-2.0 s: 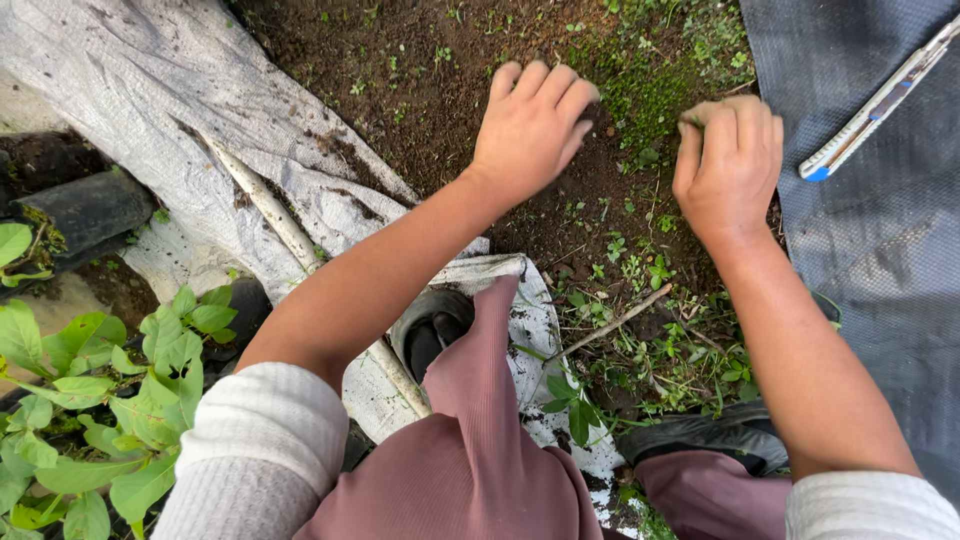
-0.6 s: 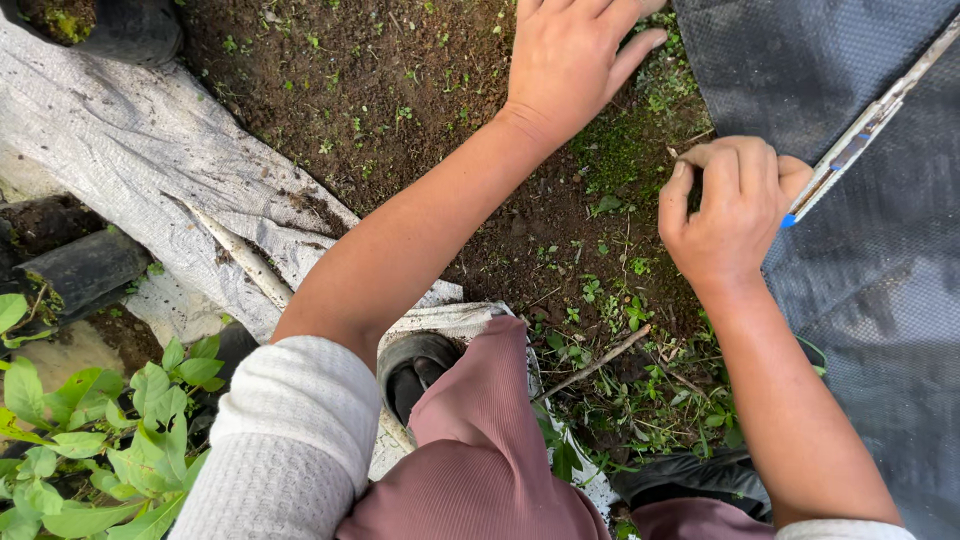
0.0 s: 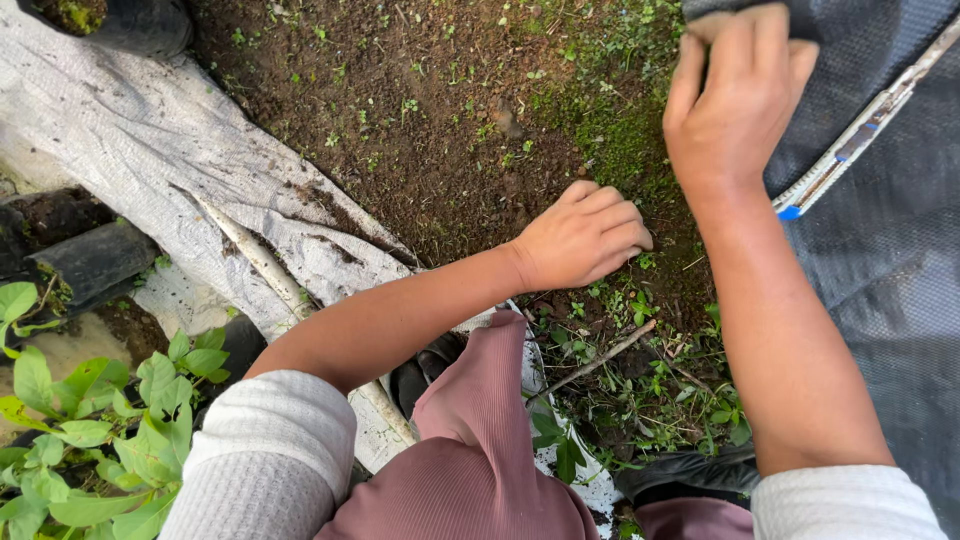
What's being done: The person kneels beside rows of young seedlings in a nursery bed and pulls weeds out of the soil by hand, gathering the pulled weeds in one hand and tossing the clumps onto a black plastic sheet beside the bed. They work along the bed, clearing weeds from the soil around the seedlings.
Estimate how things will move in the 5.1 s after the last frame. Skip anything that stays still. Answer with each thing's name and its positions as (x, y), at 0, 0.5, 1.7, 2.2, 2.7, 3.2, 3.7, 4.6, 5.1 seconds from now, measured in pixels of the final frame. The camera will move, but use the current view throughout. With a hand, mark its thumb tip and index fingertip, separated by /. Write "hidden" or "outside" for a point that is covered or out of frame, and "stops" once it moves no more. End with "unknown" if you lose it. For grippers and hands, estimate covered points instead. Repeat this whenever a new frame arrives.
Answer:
black woven plastic sheet: (885, 255) (893, 238) (681, 250) stops
left hand: (633, 249)/(642, 236) (612, 173)/(606, 152) (592, 222)/(594, 199) (611, 197)/(604, 181) (527, 178)/(503, 173) (449, 112)/(442, 110) (443, 122)/(433, 99) (500, 190)/(502, 182) (513, 199)/(508, 186)
right hand: (689, 55)/(687, 41) outside (640, 252)/(641, 235) (661, 170)/(660, 167) (619, 239)/(606, 223) (509, 130)/(510, 112) (562, 117)/(563, 105) (557, 102)/(561, 98) (551, 150)/(558, 145)

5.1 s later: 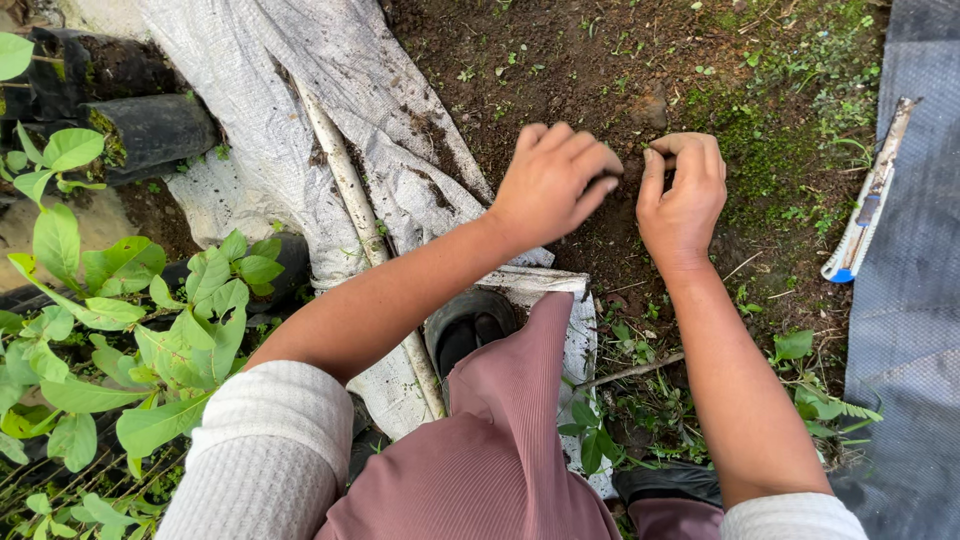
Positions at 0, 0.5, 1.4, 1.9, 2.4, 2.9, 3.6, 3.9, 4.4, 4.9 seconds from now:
left hand: (610, 188)/(611, 174) (608, 162)/(604, 146) (595, 202)/(593, 187) (590, 171)/(598, 143) (645, 345)/(663, 331) (493, 98)/(479, 67) outside outside outside outside
right hand: (656, 150)/(666, 147) (638, 158)/(652, 149) (633, 157)/(649, 138) (685, 136)/(689, 132) (678, 228)/(673, 210) (518, 75)/(521, 45) (588, 61)/(595, 57) (593, 67)/(597, 62) stops

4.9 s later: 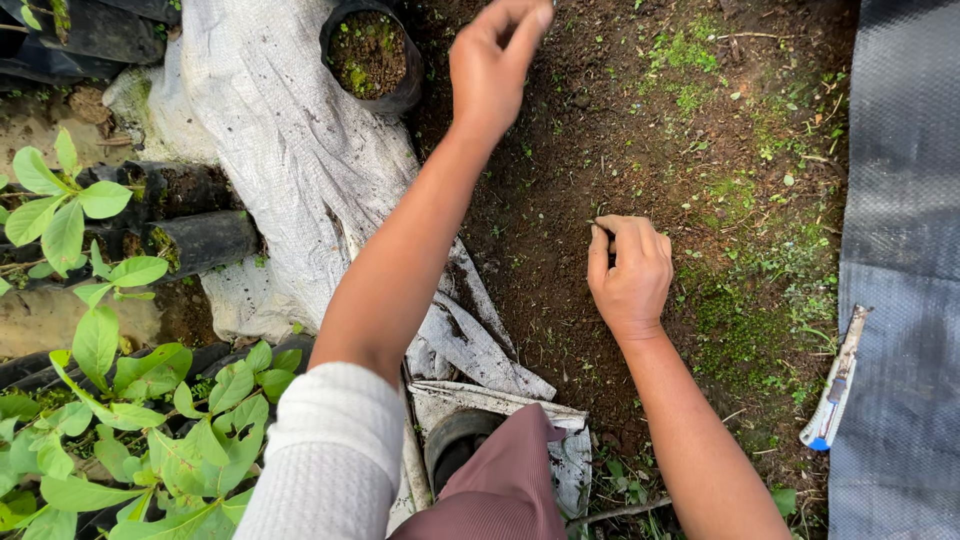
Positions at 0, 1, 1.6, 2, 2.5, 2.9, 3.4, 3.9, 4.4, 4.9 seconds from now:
white woven sack: (502, 402) (502, 402) (502, 402) (502, 402) (502, 402) (502, 402) (491, 481) (473, 508) (472, 515) outside
thin brown stick: (622, 511) (622, 511) (622, 511) (622, 511) (622, 511) (673, 534) outside outside stops
left hand: (550, 19)/(547, 18) (607, 386)/(610, 354) (540, 421)/(542, 390) (552, 427)/(542, 382) (506, 395)/(503, 378) (599, 428)/(584, 428) (581, 423)/(561, 417) (513, 442)/(510, 436) (512, 440)/(512, 431) (505, 498)/(479, 491)
right hand: (598, 229)/(603, 224) (775, 344)/(781, 320) (790, 316)/(805, 296) (785, 298)/(800, 271) (799, 293)/(813, 272) (812, 303)/(825, 279) (635, 486)/(634, 463) (574, 458)/(563, 433) (567, 445)/(552, 425) (531, 502)/(530, 486)

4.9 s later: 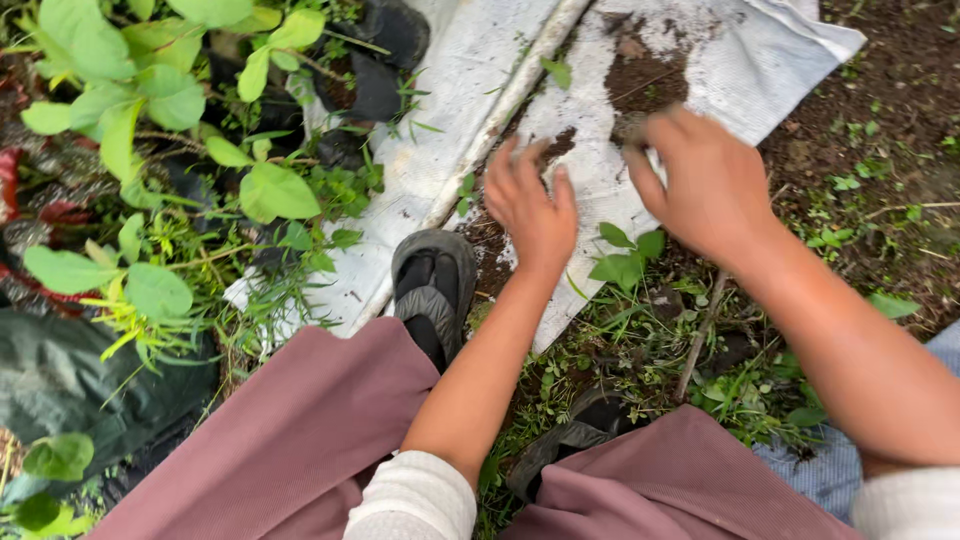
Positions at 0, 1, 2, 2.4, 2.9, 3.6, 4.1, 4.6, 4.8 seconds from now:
white woven sack: (607, 165) (607, 165) (607, 165) (607, 165) (607, 165) (607, 165) (598, 128) (550, 129) (540, 131)
left hand: (568, 173)/(551, 148) (476, 191)/(468, 189) (395, 94)/(398, 104) (551, 153)/(548, 155) (559, 81)/(555, 72) (687, 199)/(678, 158) (638, 153)/(641, 135) (579, 136)/(574, 115) (576, 136)/(571, 115)
right hand: (629, 163)/(638, 151) (488, 197)/(483, 180) (546, 227)/(556, 220) (589, 204)/(594, 186) (610, 60)/(620, 29) (781, 217)/(797, 195) (810, 189)/(826, 173) (890, 181)/(898, 163) (840, 181)/(852, 165)

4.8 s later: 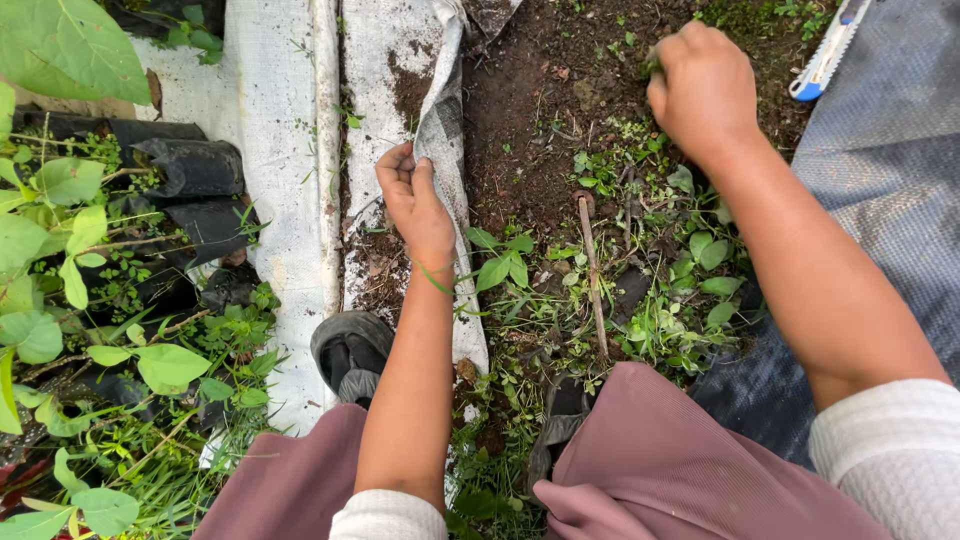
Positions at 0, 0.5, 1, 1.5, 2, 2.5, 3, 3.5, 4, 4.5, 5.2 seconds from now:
white woven sack: (382, 180) (389, 166) (386, 183) (387, 188) (388, 193) (388, 196) (430, 185) stops
thin brown stick: (594, 276) (593, 338) (582, 331) stops
small clump of green weeds: hidden (608, 159) (597, 161) (594, 161) (596, 156) (623, 156) (628, 241) hidden hidden hidden hidden
left hand: (423, 164)/(409, 149) (424, 159)/(412, 145) (428, 156)/(415, 140) (434, 154)/(423, 141) (438, 151)/(426, 139) (442, 147)/(429, 132) (607, 142)/(612, 107) (654, 152)/(645, 146) (652, 189)/(657, 175) (687, 265)/(708, 238) (709, 166)/(708, 156)
right hand: (656, 84)/(657, 66) (576, 287)/(567, 268) (612, 157)/(612, 143) (622, 168)/(618, 143) (598, 161)/(602, 137) (632, 168)/(634, 144) (619, 259)/(613, 240) (693, 177)/(697, 165) (657, 255)/(673, 252) (774, 232)/(783, 215) (736, 229)/(740, 208)

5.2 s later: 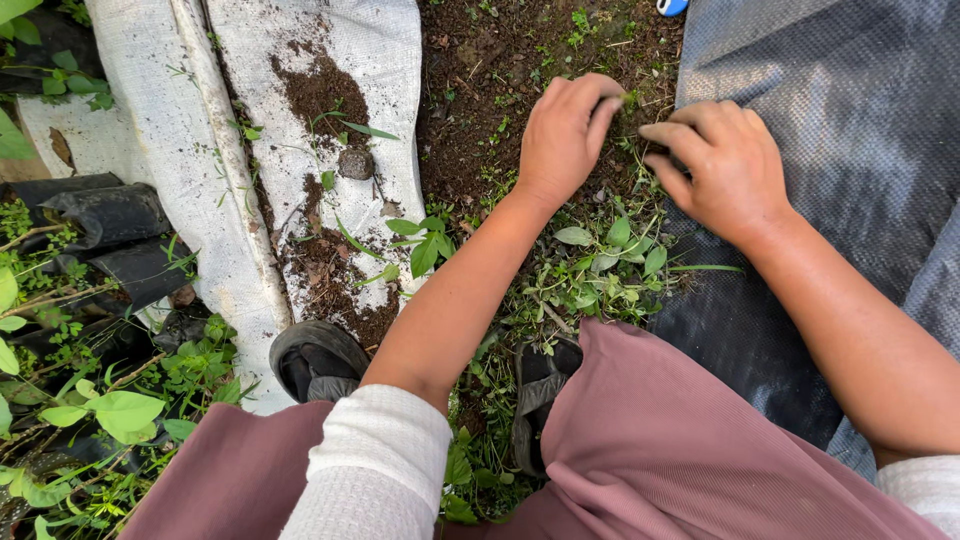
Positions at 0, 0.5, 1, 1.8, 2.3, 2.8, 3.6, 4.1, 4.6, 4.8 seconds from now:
black woven plastic sheet: (847, 187) (847, 187) (847, 187) (849, 188) (793, 280) (798, 288) (870, 227) (893, 273) (903, 280) (917, 290)
leafy green weed sprig: hidden (611, 150) (687, 103) hidden hidden hidden hidden hidden hidden hidden
left hand: (616, 105)/(613, 96) (585, 135)/(580, 132) (596, 166)/(582, 142) (597, 88)/(590, 84) (588, 36)/(580, 33) (679, 101)/(687, 80) (605, 192)/(596, 168) (644, 253)/(655, 236) (687, 220)/(689, 193) (736, 175)/(736, 127)
right hand: (655, 160)/(651, 137) (640, 140)/(645, 132) (672, 145)/(670, 133) (707, 102)/(708, 103) (858, 58)/(857, 54) (870, 134)/(873, 140) (719, 207)/(728, 205) (765, 205)/(764, 194) (794, 191)/(797, 187) (827, 214)/(841, 194)

